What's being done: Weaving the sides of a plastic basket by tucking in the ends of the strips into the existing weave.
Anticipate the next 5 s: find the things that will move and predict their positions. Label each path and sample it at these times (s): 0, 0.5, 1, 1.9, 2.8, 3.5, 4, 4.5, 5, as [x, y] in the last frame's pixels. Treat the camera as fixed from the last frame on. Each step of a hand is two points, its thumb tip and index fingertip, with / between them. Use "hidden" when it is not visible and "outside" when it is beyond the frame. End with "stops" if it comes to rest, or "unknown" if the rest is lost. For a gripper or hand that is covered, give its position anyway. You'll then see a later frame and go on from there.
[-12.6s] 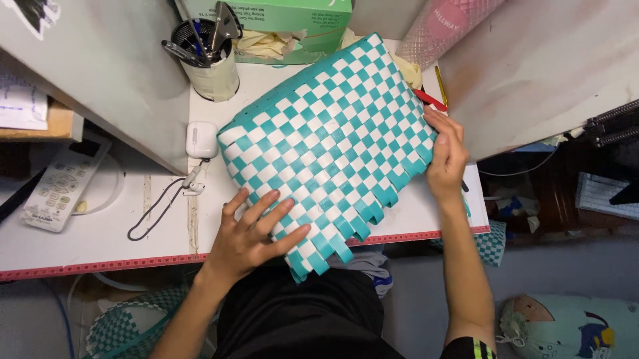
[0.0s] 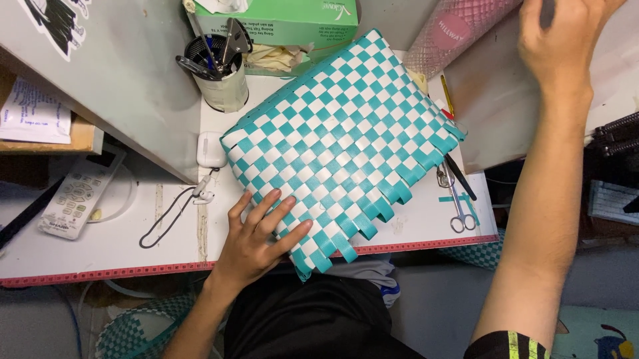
teal and white woven plastic basket: [339, 152] [340, 151] [334, 154] [338, 150] [340, 174] [336, 189] [336, 135] [340, 156] [327, 153]
left hand: [299, 228]/[309, 224] [299, 227]/[310, 223] [299, 231]/[300, 224] [223, 174]/[215, 131] [251, 181]/[214, 121] [238, 167]/[227, 122] [266, 212]/[188, 134] [264, 229]/[267, 224] [339, 271]/[349, 263]

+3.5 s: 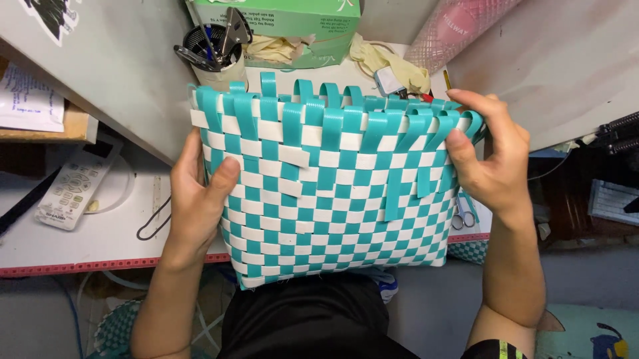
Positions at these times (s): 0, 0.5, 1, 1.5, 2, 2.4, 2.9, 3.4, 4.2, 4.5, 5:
teal and white woven plastic basket: [334, 184] [335, 129] [340, 151] [327, 147] [331, 144] [331, 139] [325, 138] [322, 142] [320, 144] stops
left hand: [234, 160]/[225, 114] [263, 206]/[184, 126] [262, 223]/[264, 218] [336, 267]/[347, 259] [341, 266]/[361, 265] [329, 256]/[360, 260] [330, 254]/[358, 253] [327, 256]/[352, 249] [328, 260]/[340, 249] [279, 207]/[274, 177] [274, 209]/[279, 177]
right hand: [453, 132]/[455, 96] [490, 133]/[466, 109] [442, 152]/[421, 135] [418, 178]/[417, 155] [399, 180]/[403, 149] [399, 181]/[406, 145] [385, 178]/[402, 136] [384, 211]/[376, 189] [366, 214]/[362, 221] [361, 211]/[391, 232] [359, 209]/[391, 228]

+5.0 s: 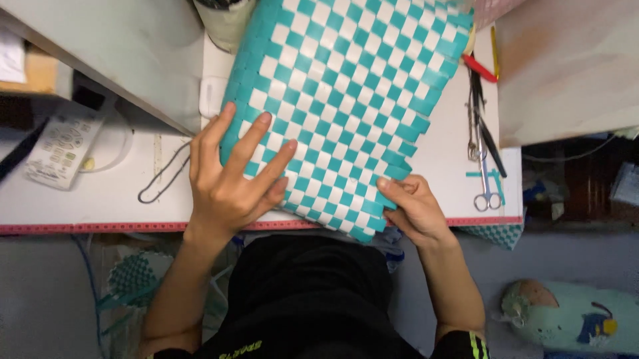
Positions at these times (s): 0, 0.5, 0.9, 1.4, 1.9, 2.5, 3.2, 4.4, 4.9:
teal and white woven plastic basket: [339, 105] [337, 113] [339, 111] [336, 110] [339, 110] [345, 108] [361, 109] [387, 214] [394, 302]
left hand: [287, 181]/[293, 142] [275, 179]/[292, 146] [272, 179]/[290, 148] [268, 179]/[288, 150] [265, 182]/[286, 152] [281, 204]/[207, 110] [301, 183]/[292, 180] [327, 324]/[229, 213] outside/[347, 216]
right hand: [378, 181]/[412, 205] [392, 193]/[369, 181] [373, 222]/[354, 203] [361, 217]/[355, 210] [363, 221]/[352, 204] [403, 193]/[392, 169] [472, 200]/[457, 178] [598, 254]/[565, 237] [526, 254]/[516, 280]

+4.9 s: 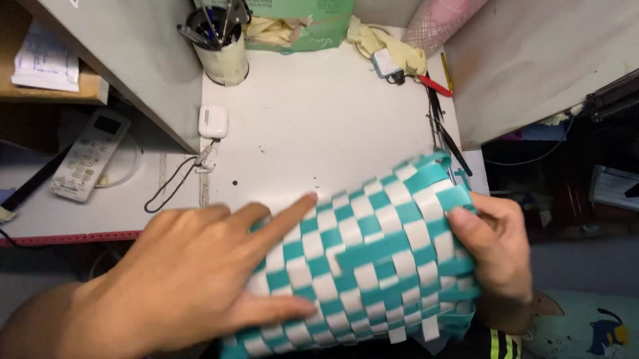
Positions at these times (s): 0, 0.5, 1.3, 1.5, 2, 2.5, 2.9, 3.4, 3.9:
teal and white woven plastic basket: [354, 261] [337, 259] [383, 255] [389, 253] [399, 232] [413, 244] [403, 238] [385, 238] [378, 235]
left hand: [314, 316]/[313, 196] [342, 246]/[332, 222] [400, 236]/[385, 243] [409, 242]/[395, 247] [437, 217]/[419, 227] [455, 241]/[437, 220] [422, 239]/[430, 197] [396, 232]/[407, 193] [377, 230]/[388, 198]
right hand: [452, 211]/[454, 238] [401, 222]/[394, 241] [473, 234]/[485, 268] [470, 237]/[480, 267] [471, 208]/[486, 205] [461, 232]/[465, 241] [445, 216]/[452, 233] [416, 207]/[425, 224] [399, 208]/[414, 223]

